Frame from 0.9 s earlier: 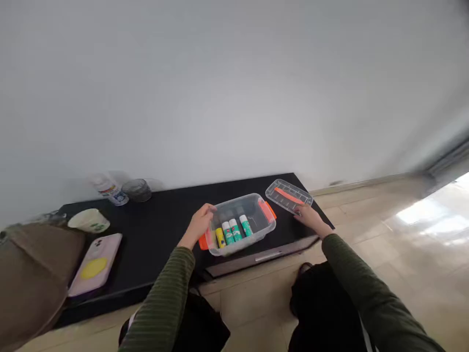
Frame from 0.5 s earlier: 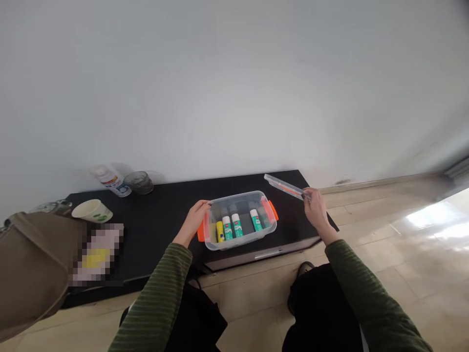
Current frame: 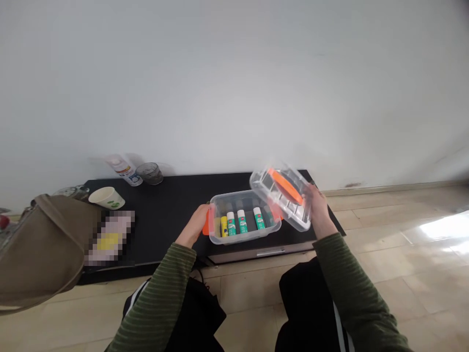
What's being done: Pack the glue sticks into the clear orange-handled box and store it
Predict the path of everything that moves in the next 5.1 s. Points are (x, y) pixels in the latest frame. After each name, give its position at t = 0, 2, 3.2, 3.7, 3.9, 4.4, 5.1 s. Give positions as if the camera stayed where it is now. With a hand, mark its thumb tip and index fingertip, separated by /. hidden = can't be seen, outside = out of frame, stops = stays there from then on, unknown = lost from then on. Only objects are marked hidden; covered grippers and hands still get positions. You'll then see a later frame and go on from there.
clear plastic box with orange latches: hidden (244, 221) (245, 233) (242, 255) (272, 309) (263, 307) (242, 285)
clear lid with orange handle: (283, 193) (245, 212) (246, 220) (241, 236) (264, 279) (259, 291) (243, 272)
pale drawer with metal handle: (270, 252) (270, 252) (272, 253) (274, 269) (280, 292) (288, 309) (280, 290)
yellow glue stick: hidden (225, 224) (225, 227) (219, 247) (238, 280) (237, 294) hidden
green and white glue stick: hidden (233, 224) (234, 227) (228, 247) (246, 277) (248, 294) (246, 278)
green and white glue stick: hidden (242, 223) (243, 223) (240, 238) (252, 269) (256, 289) (252, 272)
green and white glue stick: hidden (260, 221) (261, 220) (257, 232) (267, 266) (262, 287) (258, 271)
right hand: (309, 182)/(308, 187) (271, 207)/(273, 196) (267, 254)/(271, 255) (268, 274)/(275, 277) (271, 298)/(277, 295) (272, 305)/(273, 307) (266, 292)/(271, 292)

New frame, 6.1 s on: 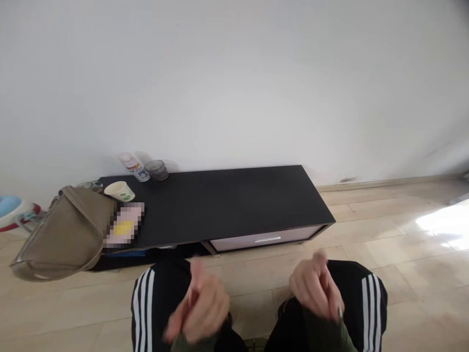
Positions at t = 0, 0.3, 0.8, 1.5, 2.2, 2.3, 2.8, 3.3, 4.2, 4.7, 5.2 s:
clear plastic box with orange latches: (238, 250) (238, 250) (238, 250) (238, 250) (240, 267) (241, 270) (278, 270) (263, 225) (252, 197) (250, 196) (233, 190)
clear lid with orange handle: (239, 246) (239, 246) (239, 246) (239, 246) (242, 263) (242, 265) (276, 260) (262, 216) (251, 191) (251, 191) (298, 173)
pale drawer with metal handle: (267, 239) (267, 239) (267, 238) (269, 251) (272, 292) (272, 292) (270, 290) (268, 245) (266, 241) stops
yellow glue stick: hidden hidden hidden hidden hidden hidden (272, 264) (247, 228) (234, 204) (234, 202) (228, 199)
green and white glue stick: hidden hidden hidden hidden hidden (247, 272) (277, 264) (254, 227) (240, 204) (241, 202) (237, 195)
green and white glue stick: hidden hidden hidden hidden hidden (253, 271) (283, 263) (261, 226) (246, 203) (247, 201) (243, 192)
green and white glue stick: hidden hidden hidden hidden hidden (259, 269) (290, 261) (268, 225) (252, 202) (264, 199) (248, 191)
left hand: (214, 305)/(239, 275) (227, 254)/(230, 222) (158, 286)/(150, 274) (154, 287)/(144, 277) (151, 291)/(142, 280) (159, 294)/(153, 281) (240, 301)/(249, 303) (221, 222)/(227, 226) (223, 192)/(227, 197) (219, 192)/(223, 198) (205, 192)/(210, 196)
right hand: (321, 309)/(290, 268) (287, 243)/(280, 215) (266, 244)/(268, 243) (264, 259)/(269, 261) unknown

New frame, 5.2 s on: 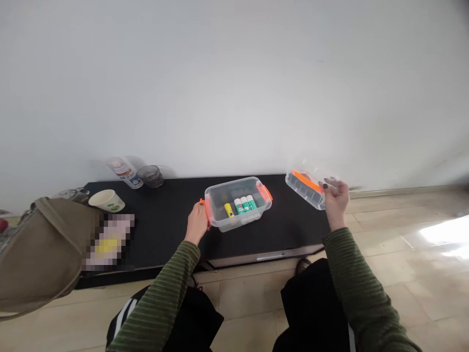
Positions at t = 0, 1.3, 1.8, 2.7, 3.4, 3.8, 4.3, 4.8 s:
clear plastic box with orange latches: (236, 203) (233, 203) (226, 200) stops
clear lid with orange handle: (308, 186) (299, 197) stops
yellow glue stick: (229, 210) (215, 214) (213, 215) (213, 215) (213, 215) (214, 213) (244, 209) (261, 232)
green and white glue stick: (240, 207) (222, 214) (219, 211) (219, 211) (219, 213) (231, 208) (247, 200) (261, 222)
green and white glue stick: (246, 205) (233, 211) (243, 229) (272, 210) stops
green and white glue stick: (252, 203) (235, 204) (241, 219) (276, 206) stops
yellow glue cap: (227, 205) hidden (211, 210) (211, 210) (211, 210) (213, 214) (235, 207) hidden
white glue cap: (237, 201) (220, 210) (216, 206) (216, 206) (216, 206) (226, 202) (240, 196) (253, 220)
white glue cap: (249, 198) (233, 203) (231, 218) hidden (262, 216) stops
white glue cap: (243, 199) (230, 210) hidden hidden hidden (260, 210) stops
left hand: (204, 206)/(210, 210) (229, 224)/(228, 223) (234, 218)/(232, 205) (268, 221)/(265, 215) (262, 238)/(261, 233) (239, 234)/(240, 235) (230, 211)/(245, 218) (254, 217)/(252, 221)
right hand: (325, 187)/(332, 180) (237, 216)/(241, 208) (243, 225)/(242, 215) (272, 215)/(280, 208) (223, 211)/(224, 206) (217, 223)/(220, 218) (242, 217)/(243, 199) (265, 235)/(263, 221)

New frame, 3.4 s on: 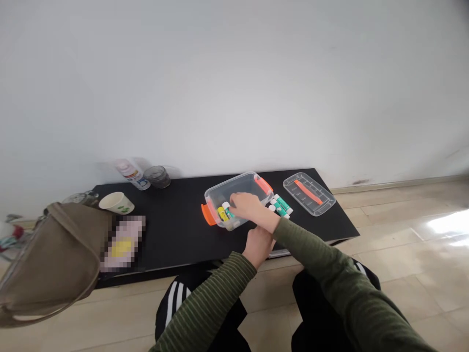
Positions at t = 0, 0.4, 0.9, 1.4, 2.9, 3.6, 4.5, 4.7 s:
yellow glue stick: (223, 214) (224, 212) (255, 208) (274, 230) (290, 209) (300, 208) (290, 208) (289, 208)
green and white glue stick: (229, 212) (241, 207) (258, 198) (274, 221) (295, 202) stops
yellow glue cap: (221, 209) (223, 213) (247, 206) hidden hidden (268, 215) (258, 215) (258, 218)
white glue cap: (226, 205) (236, 201) (251, 194) (264, 218) (270, 219) stops
left hand: (274, 236)/(272, 231) (251, 233)/(252, 233) (242, 210)/(257, 216) (266, 216)/(264, 219) (255, 223)/(264, 213) (261, 227)/(256, 255) (254, 220)/(257, 214) (254, 221)/(256, 218)
right hand: (234, 210)/(234, 205) (227, 222)/(230, 217) (255, 216)/(254, 197) (277, 233)/(275, 219) (295, 206)/(292, 201) (307, 221)/(307, 247) (294, 212)/(295, 213) (291, 214)/(294, 214)

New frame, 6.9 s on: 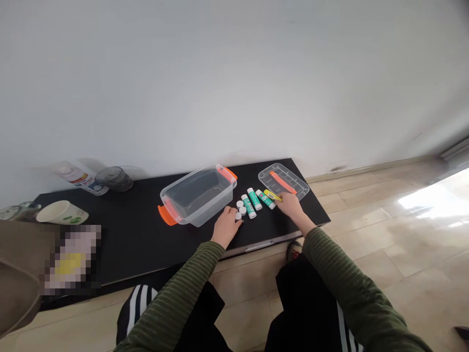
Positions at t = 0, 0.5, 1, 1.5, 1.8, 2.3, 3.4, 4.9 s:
green and white glue stick: (265, 199) (261, 200) (262, 195) (247, 213) (246, 214) (253, 212) hidden (265, 201)
green and white glue stick: (255, 199) (255, 199) (255, 199) (255, 199) (255, 199) (255, 199) (251, 198) (253, 213)
white glue cap: (238, 216) (236, 216) (232, 206) (232, 204) (234, 205) (243, 200) hidden (261, 193)
left hand: (239, 221)/(238, 215) (237, 219)/(238, 216) (236, 208)/(233, 206) (233, 203)/(234, 202) (236, 206)/(236, 204) (243, 205)/(242, 199) (242, 215)/(242, 212) (240, 205)/(242, 202)
right hand: (277, 200)/(278, 198) (267, 203)/(268, 200) (266, 202)/(268, 200) (255, 219)/(252, 212) (252, 220)/(248, 213) (256, 217)/(255, 215) (253, 201)/(256, 199) (258, 219)/(256, 210)

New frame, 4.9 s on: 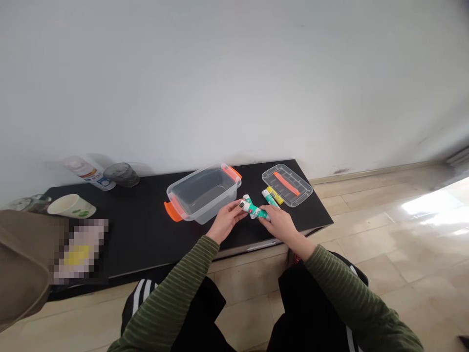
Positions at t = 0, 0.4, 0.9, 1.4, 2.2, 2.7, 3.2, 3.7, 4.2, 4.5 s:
clear plastic box with orange latches: (204, 193) (204, 193) (204, 193) (204, 193) (204, 193) (204, 193) (204, 193) (209, 196) (232, 214) (232, 215)
green and white glue stick: (248, 200) (248, 200) (248, 200) (248, 200) (246, 209) (251, 217) (238, 233) (225, 215) (180, 231) (187, 238)
green and white glue stick: (257, 212) (257, 213) (265, 203) (263, 199) (264, 206) stops
white glue cap: (245, 205) (246, 207) (258, 197) (259, 195) (260, 196) (260, 196) (260, 196) (260, 196) hidden hidden
white glue cap: hidden hidden (240, 202) (240, 207) (234, 205) (239, 207) (235, 213) (244, 189) (205, 207) (207, 223)
left hand: (244, 204)/(246, 201) (247, 208)/(250, 203) (241, 205)/(243, 197) (240, 210)/(241, 206) (233, 202)/(236, 204) (239, 203)/(241, 200) (225, 205)/(228, 194) (184, 198)/(184, 190) (198, 215)/(195, 202) (198, 216)/(194, 201)
right hand: (261, 218)/(259, 209) (261, 220)/(257, 216) (266, 210)/(270, 207) (264, 206)/(264, 201) (252, 216)/(255, 212) (255, 220)/(252, 211) (243, 233)/(246, 231) (246, 209)/(247, 208) (215, 225)/(222, 219) (211, 239)/(216, 230)

